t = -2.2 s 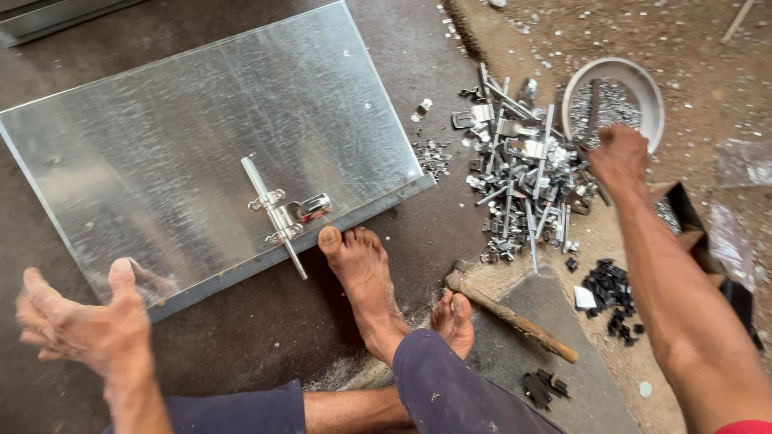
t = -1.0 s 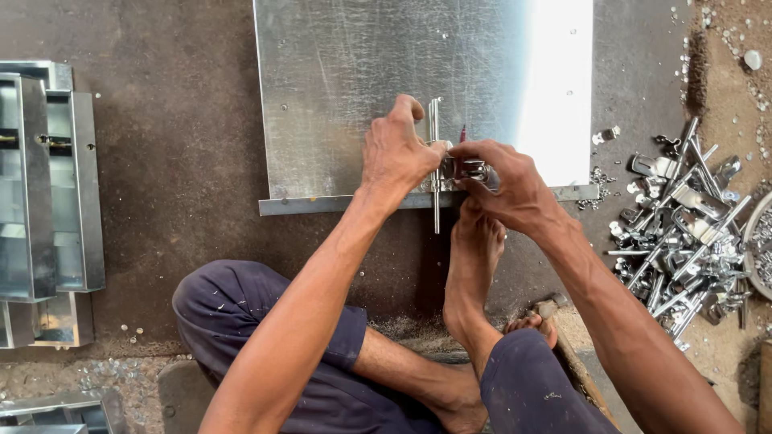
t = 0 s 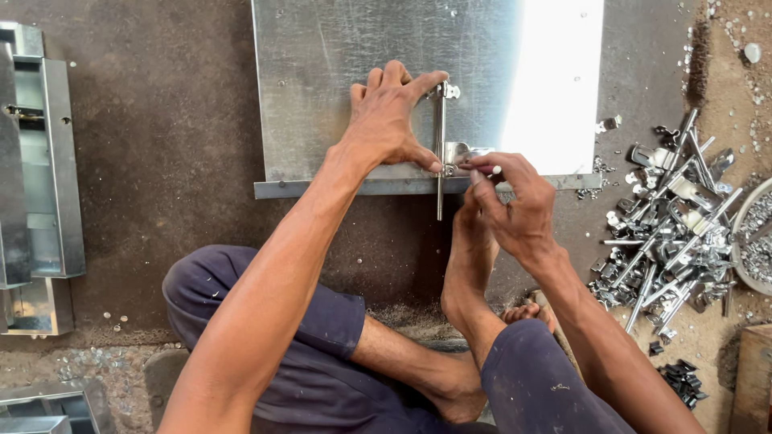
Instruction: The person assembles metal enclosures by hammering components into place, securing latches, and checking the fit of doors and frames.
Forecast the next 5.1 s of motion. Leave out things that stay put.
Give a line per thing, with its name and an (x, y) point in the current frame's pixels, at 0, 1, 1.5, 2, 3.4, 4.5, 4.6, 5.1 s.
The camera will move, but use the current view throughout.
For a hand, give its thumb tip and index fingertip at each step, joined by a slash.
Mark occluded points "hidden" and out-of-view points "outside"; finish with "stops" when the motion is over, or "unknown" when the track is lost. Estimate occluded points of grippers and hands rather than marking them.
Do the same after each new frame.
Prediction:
small steel bolt guide bracket: (445, 90) (443, 93) (444, 93) (441, 94) (446, 93) (446, 93) (446, 93) (465, 97)
red marking pen: (482, 169) (447, 180) (503, 104) (466, 92) (462, 150) (499, 158) (497, 156) (537, 221)
left hand: (439, 180)/(441, 76) (441, 174)/(440, 79) (443, 174)/(443, 79) (438, 175)/(440, 83) (456, 136)/(449, 73) (469, 166)/(473, 151) (469, 167)/(475, 148) (453, 123)/(460, 75)
right hand: (473, 173)/(473, 159) (438, 188)/(438, 169) (489, 102)/(491, 98) (466, 94)/(464, 89) (472, 168)/(468, 163) (497, 163)/(498, 152) (491, 160)/(493, 150) (529, 221)/(544, 214)

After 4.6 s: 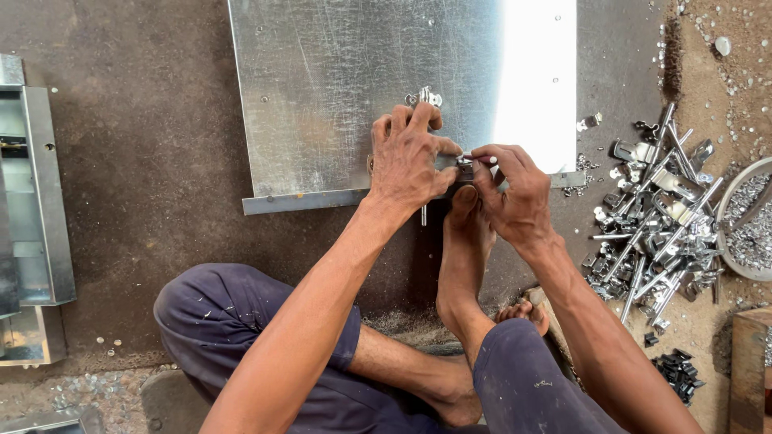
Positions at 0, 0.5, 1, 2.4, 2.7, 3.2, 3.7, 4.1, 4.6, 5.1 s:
sliding latch bolt with hasp: (426, 159) (438, 158) (378, 229) (331, 187) stops
small steel bolt guide bracket: (425, 99) (445, 104) hidden hidden hidden hidden hidden hidden hidden hidden
small square steel latch staple: (464, 160) (477, 164) (526, 220) (518, 180) stops
red marking pen: (481, 159) (525, 220) hidden (463, 187) stops
left hand: (454, 172)/(458, 152) (435, 129)/(439, 82) (392, 223)/(385, 207) (538, 211)/(521, 218) (485, 217)/(473, 220) (678, 263)/(668, 246) outside outside outside/(724, 411) (603, 361)/(587, 342)
right hand: (475, 164)/(476, 154) (516, 222)/(530, 213) (533, 225)/(546, 216) (567, 331)/(563, 313) (602, 336)/(596, 319) outside outside outside outside outside

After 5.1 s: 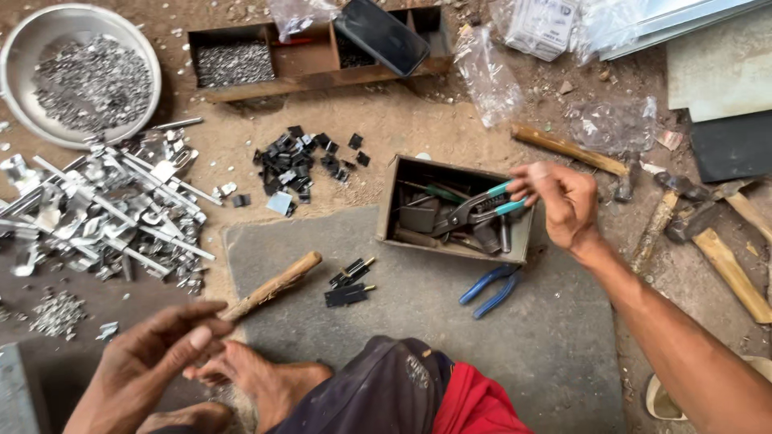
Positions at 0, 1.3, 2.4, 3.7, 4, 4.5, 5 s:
galvanized sheet metal door panel: (14, 392) (14, 392) (14, 392) outside outside outside outside
wooden-handled ball-peen hammer: (259, 294) (259, 294) (259, 294) (259, 294) (259, 294) (216, 323) (100, 389)
open rectangular metal toolbox: (460, 211) (460, 211) (442, 157) hidden hidden (142, 415) (142, 415)
teal-handled tin snips: (480, 211) (465, 235) (475, 141) hidden hidden hidden hidden
flat-headed steel punch: hidden hidden (181, 318) outside outside outside outside
left hand: (199, 338)/(209, 318) (285, 331)/(300, 278) (194, 329)/(205, 311) outside outside outside outside
right hand: (534, 174)/(516, 175) (355, 284)/(330, 252) (462, 120)/(433, 118) outside outside (204, 368)/(195, 329) outside/(97, 417)

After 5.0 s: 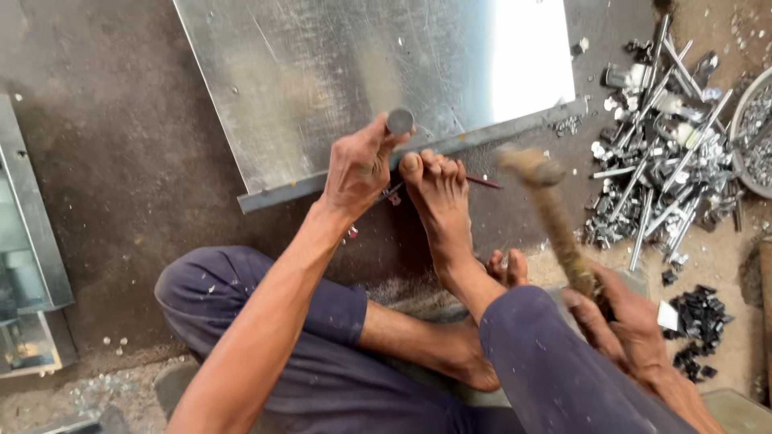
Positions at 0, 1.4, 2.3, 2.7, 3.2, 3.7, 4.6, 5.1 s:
wooden-handled ball-peen hammer: (558, 229) (497, 190) (555, 189) (566, 186) (561, 147) (576, 130) (580, 150) (636, 152)
flat-headed steel punch: (399, 124) (402, 125) (424, 103) (427, 107) (464, 83) (455, 75) (465, 87) (460, 85)
left hand: (400, 133)/(400, 115) (397, 130)/(404, 117) (422, 121)/(430, 104) (426, 120)/(426, 107) (457, 96)/(460, 73) (460, 90)/(459, 74) (461, 105)/(464, 87) (458, 106)/(458, 93)
right hand: (570, 298)/(575, 257) (531, 248)/(533, 206) (580, 246)/(578, 216) (562, 252)/(571, 213) (560, 218)/(558, 193) (582, 212)/(573, 193) (582, 235)/(581, 200) (596, 227)/(605, 191)

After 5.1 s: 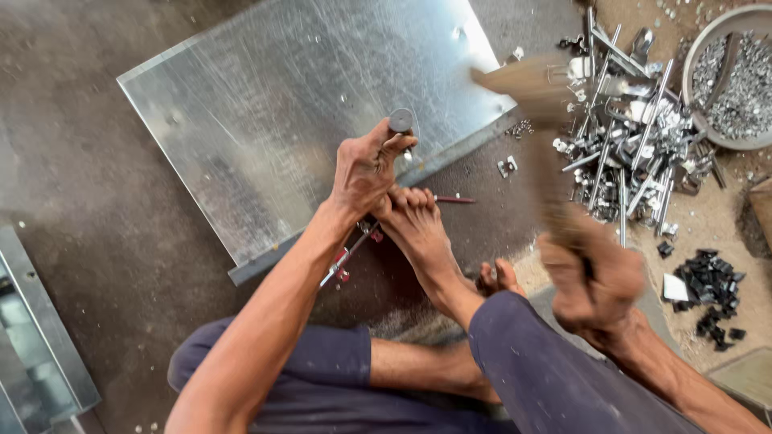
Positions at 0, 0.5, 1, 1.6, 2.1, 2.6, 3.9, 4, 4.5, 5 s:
galvanized sheet metal door panel: (321, 116) (320, 118) (316, 137) (326, 133) (326, 133) (326, 133) (326, 133) (326, 133) (326, 133) (323, 49)
wooden-handled ball-peen hammer: (549, 169) (551, 51) (398, 155) (318, 221) (310, 225) (168, 329) (352, 191) (384, 191) (520, 268) (529, 274)
flat-headed steel punch: (402, 124) (142, 214) (121, 215) (260, 127) (259, 121) (294, 122) (316, 104) (330, 108) (350, 233) (365, 332)
left hand: (405, 143)/(402, 131) (158, 198)/(160, 186) (162, 209)/(166, 205) (293, 128)/(292, 122) (291, 117)/(294, 106) (317, 126)/(315, 118) (338, 114)/(335, 103) (341, 118)/(339, 107) (371, 298)/(355, 282) (157, 136)/(218, 137)
right hand: (548, 235)/(550, 199) (537, 115)/(558, 122) (480, 175)/(482, 162) (424, 220)/(422, 188) (421, 216)/(417, 187) (459, 211)/(445, 175) (475, 185)/(463, 158) (484, 190)/(474, 181) (568, 287)/(569, 258) (479, 123)/(482, 90)

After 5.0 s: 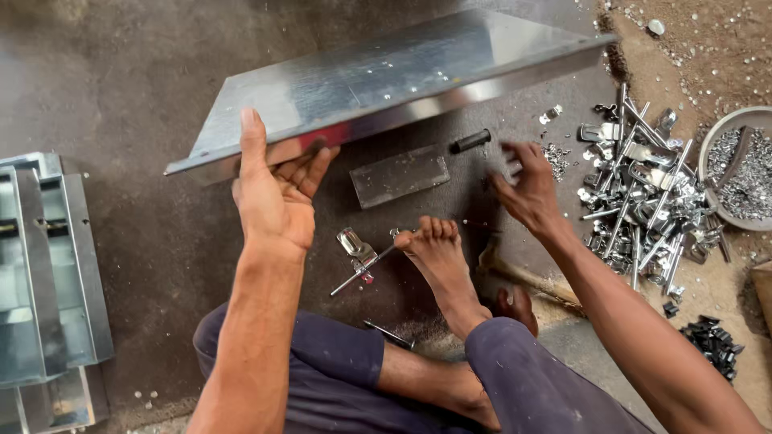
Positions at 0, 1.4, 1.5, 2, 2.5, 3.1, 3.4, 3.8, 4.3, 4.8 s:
galvanized sheet metal door panel: (380, 87) (360, 142) stops
small steel bolt guide bracket: (364, 275) (353, 279) (353, 278) (307, 271) (429, 227) (425, 239) (425, 241) (410, 217) (387, 198) (385, 217)
short black steel cylinder tool: (470, 141) (551, 189) (558, 179) hidden hidden hidden hidden hidden hidden hidden
left hand: (247, 125)/(287, 138) (351, 281)/(353, 264) (352, 282)/(351, 264) (308, 284)/(298, 268) (431, 243)/(435, 225) (418, 258)/(420, 240) (419, 255)/(421, 239) (398, 231)/(405, 218) (370, 201)/(375, 193) (376, 221)/(374, 217)
right hand: (497, 168)/(503, 141) (551, 179)/(551, 179) (555, 172)/(557, 176) (540, 217)/(545, 217) (470, 238)/(472, 236) (453, 236)/(449, 225) (431, 236)/(429, 226) (414, 210)/(413, 197) (401, 195)/(404, 189) (404, 228)/(384, 195)

